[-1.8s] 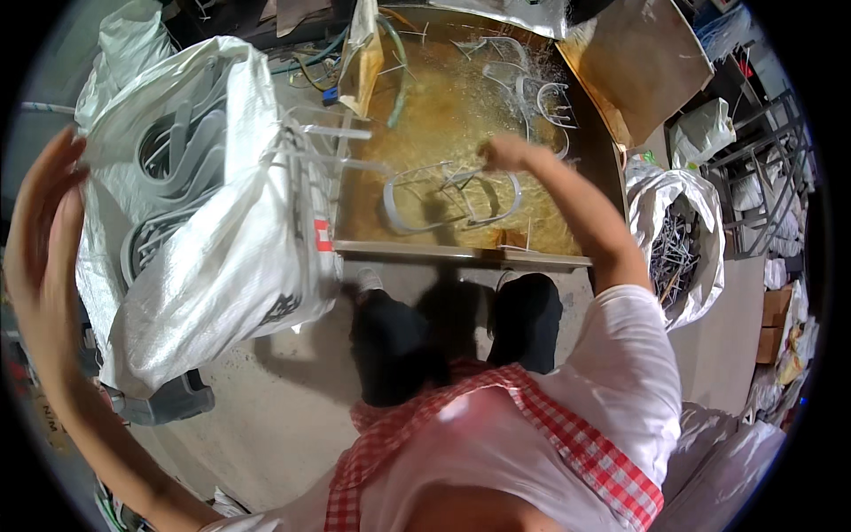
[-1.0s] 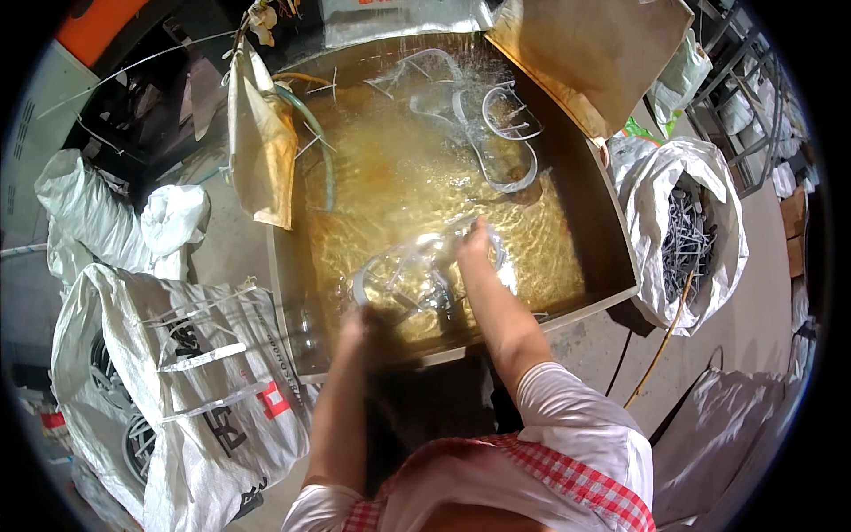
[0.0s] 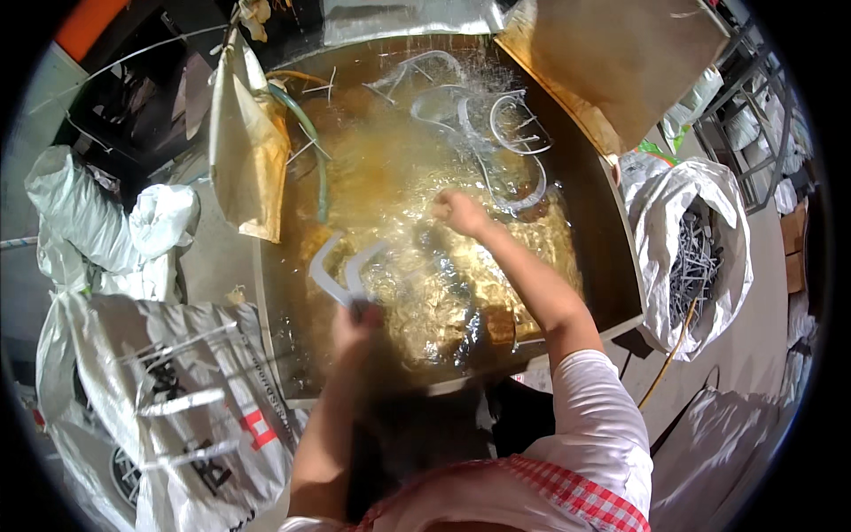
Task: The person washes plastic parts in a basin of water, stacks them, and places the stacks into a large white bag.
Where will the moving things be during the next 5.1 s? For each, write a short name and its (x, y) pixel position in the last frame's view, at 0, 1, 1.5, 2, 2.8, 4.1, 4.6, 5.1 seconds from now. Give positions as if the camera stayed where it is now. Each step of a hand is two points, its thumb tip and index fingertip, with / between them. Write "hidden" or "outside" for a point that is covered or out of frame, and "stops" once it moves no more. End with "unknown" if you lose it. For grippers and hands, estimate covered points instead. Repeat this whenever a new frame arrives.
stack of gray plastic handles: (346, 270) (336, 325) (331, 300) (365, 312) (337, 301) (393, 232) (338, 241) (305, 243)
gray plastic handle pair: (449, 113) (449, 113) (449, 113) (449, 113) (404, 238) hidden hidden hidden
gray plastic handle pair: (507, 173) (520, 184) (466, 259) (387, 356) hidden hidden hidden hidden
left hand: (374, 306)/(372, 305) (388, 340)/(378, 335) (369, 320)/(368, 327) (389, 357)/(382, 339) (371, 312)/(378, 300) (384, 315)/(333, 278) (351, 313)/(336, 290) (307, 312)/(292, 300)
right hand: (434, 214)/(435, 203) (451, 168)/(455, 165) (443, 318)/(434, 308) (427, 274)/(432, 244) (421, 324)/(422, 315) (431, 239)/(442, 234) (530, 330)/(384, 312) (469, 286)/(467, 284)

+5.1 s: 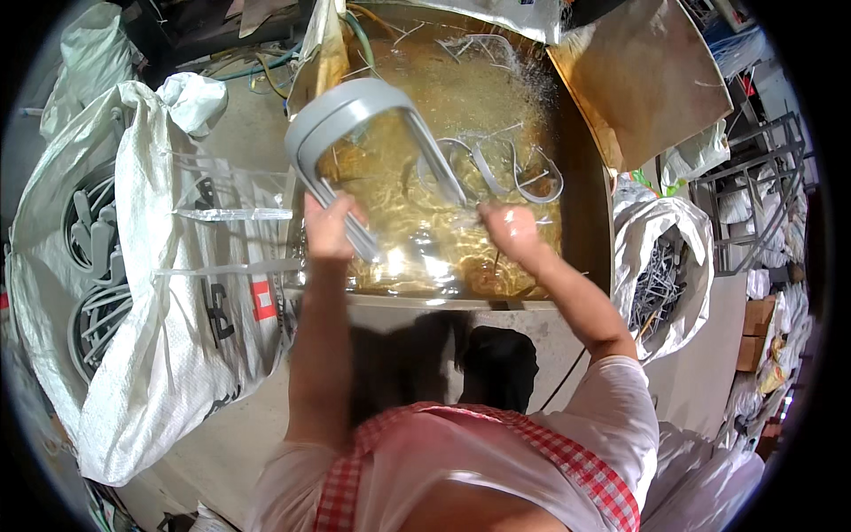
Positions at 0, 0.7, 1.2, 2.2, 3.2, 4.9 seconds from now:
long bamboo stick: (625, 347) (625, 347) (625, 347) (603, 376) (608, 369) (544, 103)
stack of gray plastic handles: (366, 140) (334, 159) (362, 210) (380, 223) (363, 241) (363, 241)
left hand: (350, 196)/(336, 184) (313, 202)/(280, 172) (351, 230)/(354, 207) (404, 269)/(396, 236) (401, 291)/(399, 262) (445, 278)/(442, 248)
right hand: (486, 219)/(483, 219) (365, 222)/(369, 219) (562, 257)/(554, 260) (594, 372)/(606, 385) (574, 374)/(573, 375) (600, 150)/(608, 153)

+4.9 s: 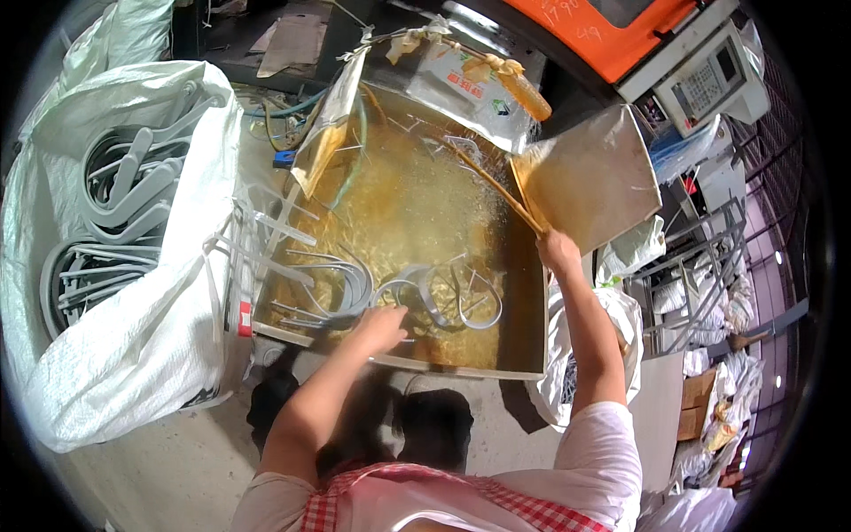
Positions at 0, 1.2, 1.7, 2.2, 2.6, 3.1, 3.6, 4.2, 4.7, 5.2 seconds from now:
long bamboo stick: (508, 198) (564, 314) (622, 444) (599, 410) (545, 402) stops
gray plastic handle pair: (456, 150) (399, 238) (430, 257) (430, 257) (430, 257) (430, 257) (416, 204) (406, 263) (396, 223) (410, 260)
left hand: (403, 335)/(402, 310) (406, 348)/(409, 326) (392, 358)/(396, 334) (401, 354)/(404, 332) (389, 341)/(390, 321) (389, 328)/(389, 306) (409, 276)/(397, 249) (398, 289)/(395, 276) (368, 255)/(373, 247) (404, 262)/(406, 253)
right hand: (543, 242)/(548, 245) (624, 386)/(633, 382) (597, 529)/outside (582, 432)/(586, 435) (516, 349)/(521, 341) (379, 264)/(372, 269) (417, 253)/(433, 244) (436, 244)/(434, 250) (461, 236)/(459, 235) (439, 316)/(427, 307)

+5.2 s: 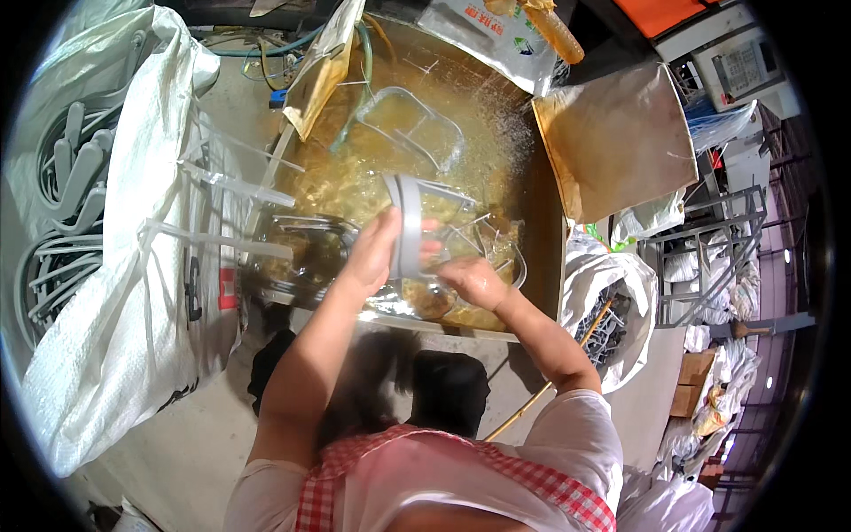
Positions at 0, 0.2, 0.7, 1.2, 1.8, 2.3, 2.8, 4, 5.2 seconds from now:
gray plastic handle pair: (415, 223) (405, 223) (388, 225) (365, 221) hidden hidden hidden hidden hidden
gray plastic handle pair: (495, 253) (495, 253) (495, 253) (495, 253) (495, 253) (495, 253) (495, 253) (485, 256) (471, 256)
left hand: (408, 217)/(412, 205) (407, 230)/(407, 212) (371, 219)/(382, 201) (371, 248)/(363, 232) (407, 284)/(405, 254) (400, 295)/(406, 282) (394, 280)/(388, 261) (404, 295)/(401, 269) (405, 295)/(405, 270)
right hand: (448, 277)/(435, 266) (462, 248)/(465, 224) (494, 248)/(488, 246) (621, 307)/(639, 312) (443, 302)/(444, 291) (408, 280)/(406, 271) (394, 262)/(397, 251) (473, 264)/(481, 258) (427, 274)/(444, 257)

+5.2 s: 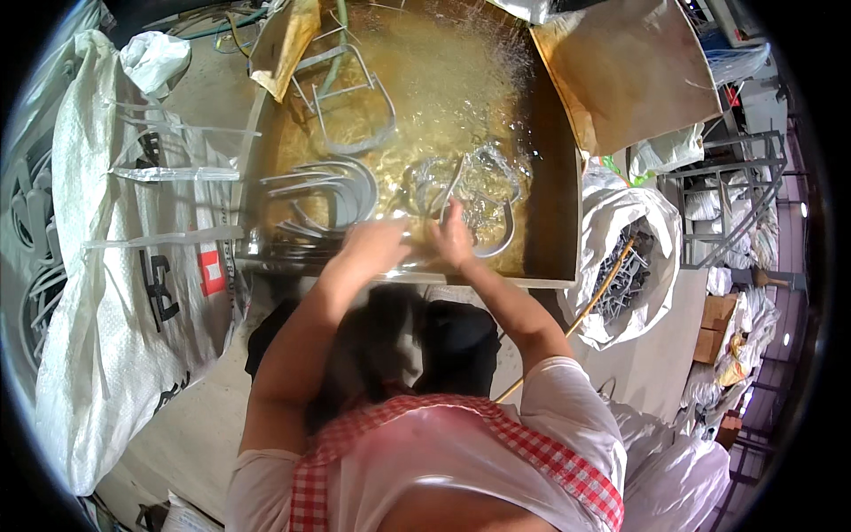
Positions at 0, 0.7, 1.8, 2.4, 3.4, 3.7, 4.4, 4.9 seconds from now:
stack of gray plastic handles: (326, 202) (326, 202) (329, 209) (359, 195) (377, 206) (414, 211) (444, 149) (496, 121)
gray plastic handle pair: (476, 199) (464, 151) stops
left hand: (405, 248)/(403, 220) (402, 252)/(399, 230) (354, 198)/(355, 201) (396, 179)/(404, 176) (384, 177)/(435, 198) (404, 191)/(462, 192) (436, 201)/(358, 110) (460, 180)/(429, 69)
right hand: (432, 222)/(450, 201) (370, 199)/(384, 189) (372, 204)/(364, 208) (406, 172)/(392, 174) (406, 182)/(382, 123) (419, 177)/(400, 151) (473, 141)/(475, 123) (488, 136)/(482, 122)

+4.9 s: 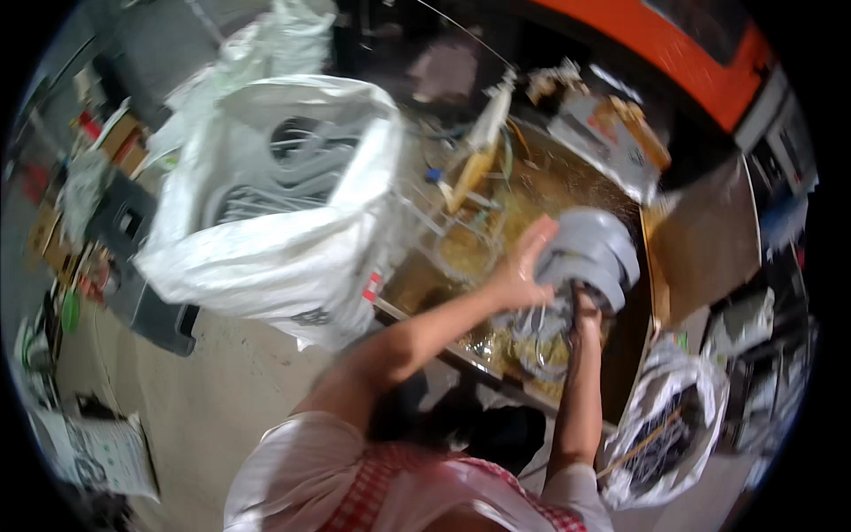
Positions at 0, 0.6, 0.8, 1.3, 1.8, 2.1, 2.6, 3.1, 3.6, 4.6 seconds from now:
large white woven bag: (279, 206) (279, 206) (279, 206) (279, 206) (297, 214) (301, 176) (291, 175) (292, 192) (323, 233) (318, 231)
stack of gray plastic handles: (585, 262) (535, 250) (545, 247) (328, 169) (252, 139) (343, 188) (336, 207) (329, 181) (329, 184) (325, 176)
left hand: (554, 289)/(554, 220) (508, 272)/(504, 252) (508, 267)/(504, 249) (286, 174)/(289, 163) (227, 117)/(239, 110) (315, 153)/(330, 145) (335, 161)/(339, 159) (323, 222)/(355, 198) (248, 197)/(228, 186) (254, 165)/(258, 171)
right hand: (582, 279)/(583, 271) (546, 285)/(555, 275) (566, 273)/(580, 256) (542, 195)/(516, 213) (395, 148)/(404, 156) (418, 116)/(422, 120) (378, 118)/(383, 121) (387, 140)/(390, 142) (414, 194)/(416, 202) (399, 200)/(423, 216)

